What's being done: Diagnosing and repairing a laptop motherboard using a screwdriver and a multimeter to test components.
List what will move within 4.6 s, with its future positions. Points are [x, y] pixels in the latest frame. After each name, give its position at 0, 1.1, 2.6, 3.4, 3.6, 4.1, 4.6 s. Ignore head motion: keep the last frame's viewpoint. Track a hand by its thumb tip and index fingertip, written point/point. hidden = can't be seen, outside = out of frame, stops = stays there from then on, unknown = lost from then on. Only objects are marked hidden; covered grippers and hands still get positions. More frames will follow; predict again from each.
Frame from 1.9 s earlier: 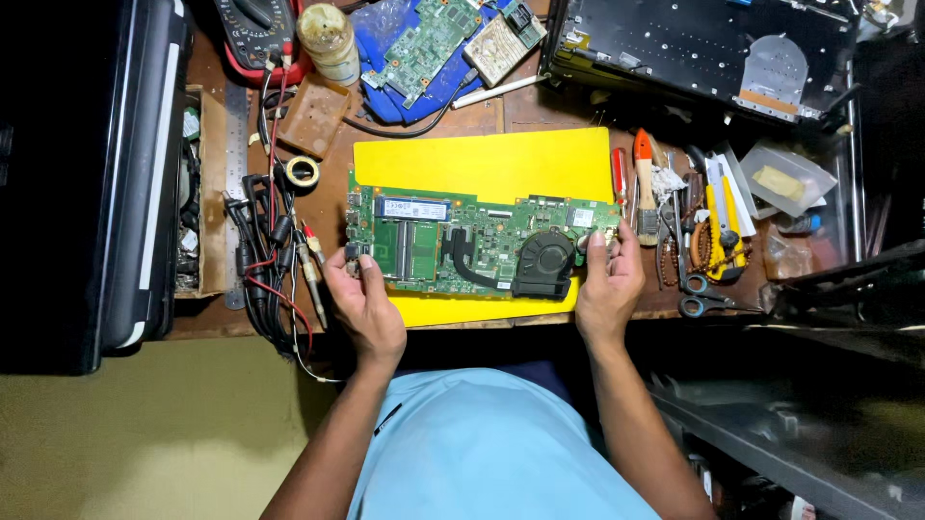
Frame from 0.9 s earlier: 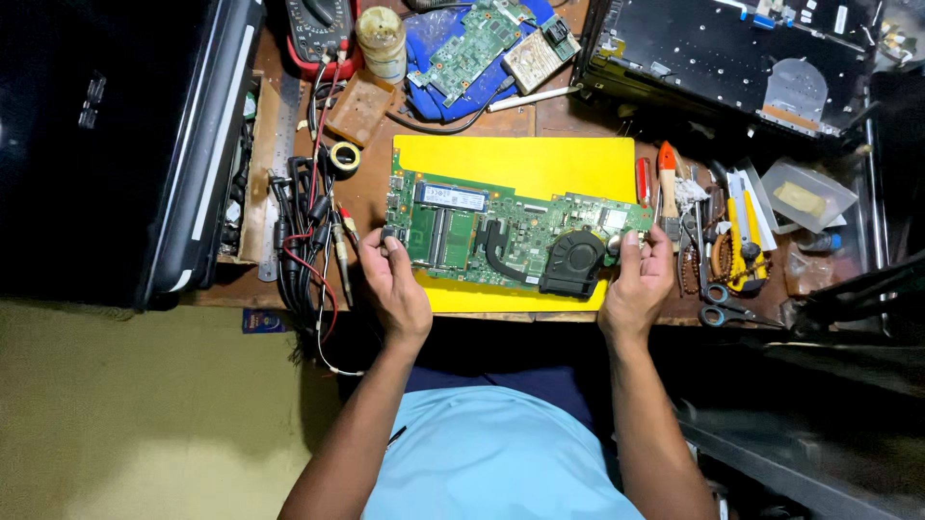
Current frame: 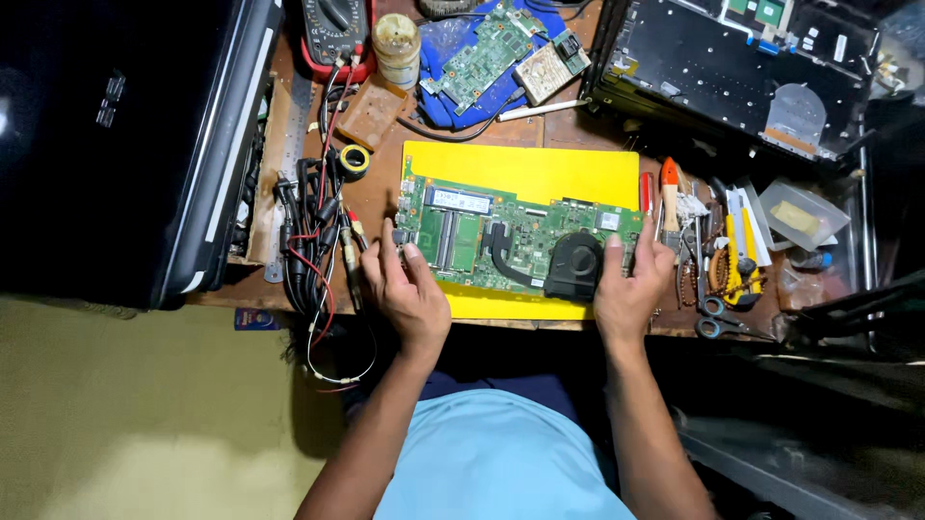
red-handled screwdriver: [646, 205] [657, 219] [519, 181] [517, 171] [508, 174] [509, 185] [503, 168]
left hand: [404, 248]/[387, 221] [449, 232]/[453, 209] [488, 228]/[489, 201] [496, 210]/[491, 219] [494, 213]/[493, 210] [467, 206]/[478, 191] [421, 229]/[431, 199]
right hand: [615, 241]/[649, 218] [665, 268]/[667, 272] [490, 205]/[495, 192] [536, 156]/[527, 177] [537, 126]/[530, 122] [565, 137]/[524, 148] [498, 174]/[482, 172]

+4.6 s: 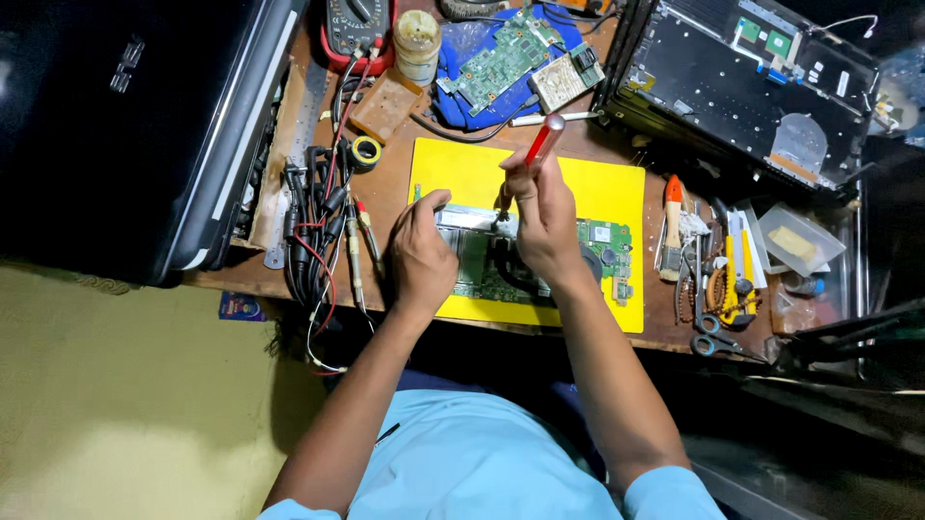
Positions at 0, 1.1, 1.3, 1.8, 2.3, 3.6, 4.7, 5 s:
red-handled screwdriver: [526, 166] [542, 166] [537, 180] [539, 182] [543, 177] [618, 179] [592, 198] [542, 159]
left hand: [431, 224]/[445, 194] [466, 223]/[467, 221] [466, 224]/[466, 221] [467, 225]/[467, 223] [467, 223]/[467, 222] [481, 229]/[475, 220] [484, 229]/[478, 227] [448, 216]/[453, 206]
right hand: [521, 171]/[503, 169] [505, 197]/[501, 183] [506, 197]/[501, 191] [512, 196]/[502, 191] [513, 194]/[503, 186] [551, 195]/[544, 188] [538, 204]/[537, 203] [530, 199]/[520, 205]

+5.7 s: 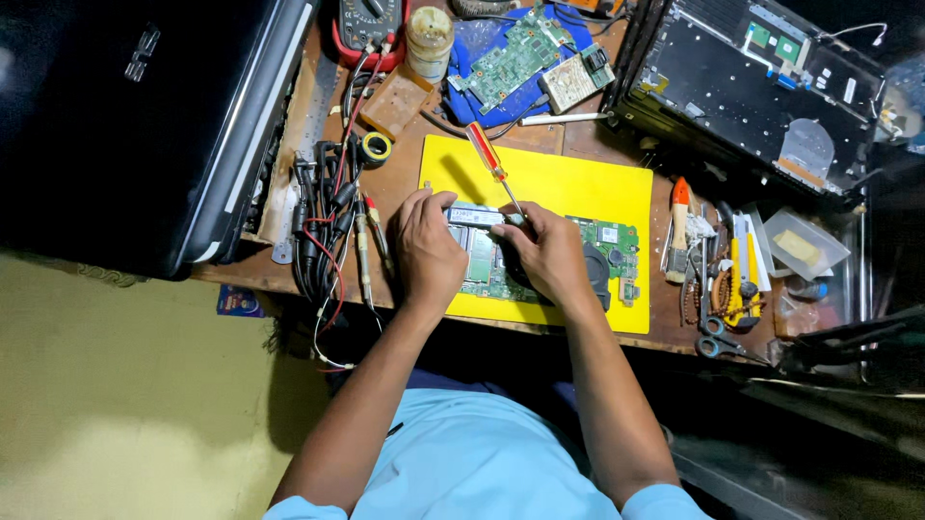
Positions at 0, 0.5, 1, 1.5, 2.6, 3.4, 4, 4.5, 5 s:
red-handled screwdriver: [500, 175] [537, 158] [549, 142] [491, 179] [490, 181] [497, 196] [578, 168] [540, 181] [532, 186]
M.2 SSD with white label: [474, 217] [502, 200] [528, 165] stops
green RAM module: [481, 256] [481, 256] [481, 256] [481, 256] [481, 256] [489, 247] [583, 193] [575, 195] [564, 204]
left hand: [438, 220]/[453, 199] [437, 218]/[451, 199] [451, 217]/[459, 203] [484, 298]/[487, 277] [476, 292]/[479, 269] [451, 253]/[471, 230] [450, 249]/[469, 228] [455, 244]/[469, 227] [458, 245]/[470, 231]
right hand: [495, 228]/[499, 209] [525, 216]/[529, 203] [533, 189]/[545, 176] [489, 234]/[506, 227] [486, 247]/[500, 227] [490, 279]/[499, 223] [614, 209]/[560, 189] [613, 205]/[538, 195] [603, 210]/[528, 203]

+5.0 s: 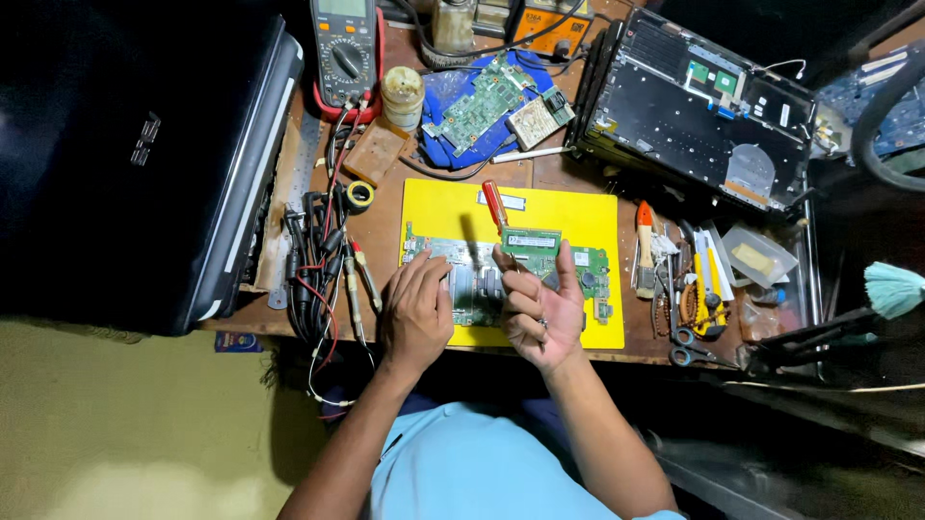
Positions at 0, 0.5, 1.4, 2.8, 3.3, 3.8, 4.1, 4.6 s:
red-handled screwdriver: [502, 228] [553, 210] [543, 193] [586, 246] [591, 246] [602, 260] stops
green RAM module: [532, 243] [530, 227] [547, 203] stops
black multimeter probe: [353, 296] [353, 296] [353, 296] [353, 296] [353, 296] [353, 296] [353, 296] [351, 262]
left hand: [439, 284]/[450, 270] [442, 283]/[451, 270] [435, 280]/[440, 266] [478, 264]/[473, 267] [420, 208]/[419, 232] [459, 272]/[440, 244] [437, 265]/[430, 246] [370, 306]/[368, 265]
right hand: [568, 245]/[498, 245] [550, 241]/[525, 240] [543, 231]/[542, 218] [580, 282]/[574, 276] [585, 284]/[579, 277] [605, 294]/[606, 285] [605, 301]/[611, 295] [602, 295]/[618, 290]

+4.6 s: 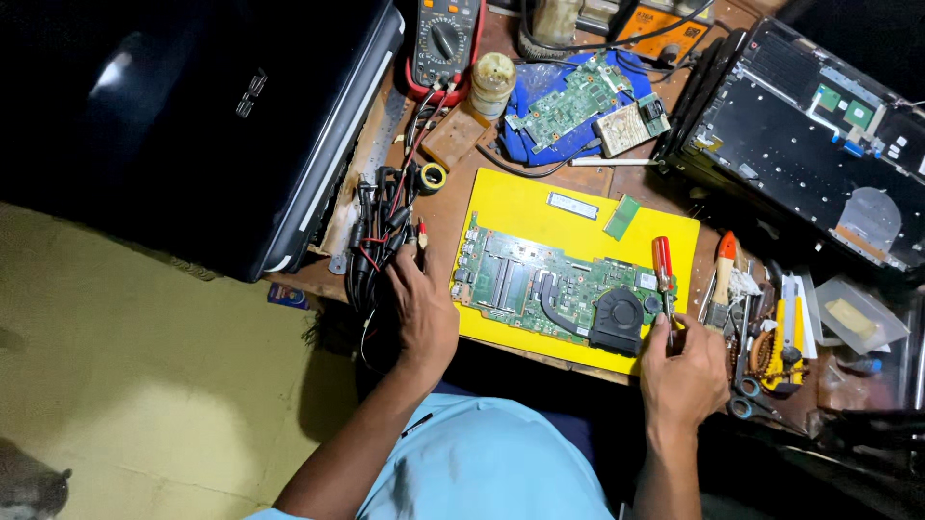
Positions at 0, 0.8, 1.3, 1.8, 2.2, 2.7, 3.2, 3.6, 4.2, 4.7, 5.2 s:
red multimeter probe: [422, 246] [397, 176] [376, 86] [382, 98] [387, 130] [518, 264] [575, 351] [682, 316] [661, 319] [651, 318] [645, 316]
black multimeter probe: [415, 240] [422, 172] [404, 90] [411, 104] [414, 134] [519, 270] [553, 348] [485, 276] [446, 229] [450, 224] [457, 219]
left hand: [424, 287]/[429, 246] [428, 194]/[437, 176] [412, 122]/[417, 99] [418, 137]/[426, 115] [418, 157]/[424, 136] [508, 289]/[503, 261] [559, 352]/[569, 318] [479, 268]/[500, 248] [461, 227]/[476, 216] [469, 219]/[473, 213] [474, 213]/[474, 213]
right hand: [664, 321]/[683, 319] [444, 155]/[440, 131] [426, 68]/[408, 24] [433, 59]/[413, 7] [447, 64]/[430, 19] [528, 292]/[514, 267] [565, 356]/[570, 338] [672, 338]/[646, 291] [669, 323]/[628, 295] [659, 318]/[621, 295] [657, 316]/[619, 293]

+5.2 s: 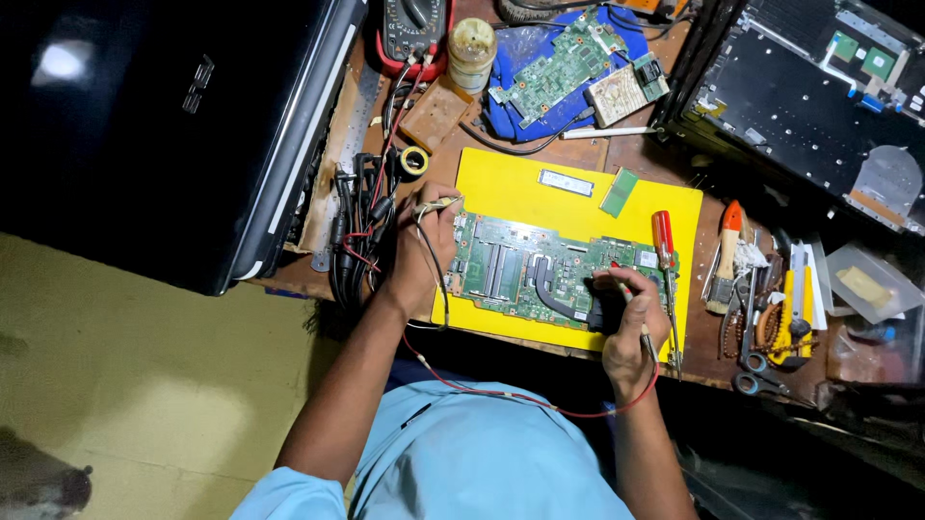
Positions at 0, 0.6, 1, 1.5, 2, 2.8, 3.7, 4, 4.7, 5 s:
red multimeter probe: [632, 303] [632, 301] [630, 300] [545, 286] [512, 266] [506, 266] stops
black multimeter probe: [435, 205] [478, 199] [431, 183] stops
left hand: [454, 198]/[454, 197] [469, 209]/[474, 194] [457, 188]/[463, 184] [456, 187]/[468, 187] stops
right hand: [649, 297]/[610, 273] [646, 292]/[608, 269] [648, 294]/[611, 271] [524, 272]/[531, 250] [483, 246]/[485, 240] stops

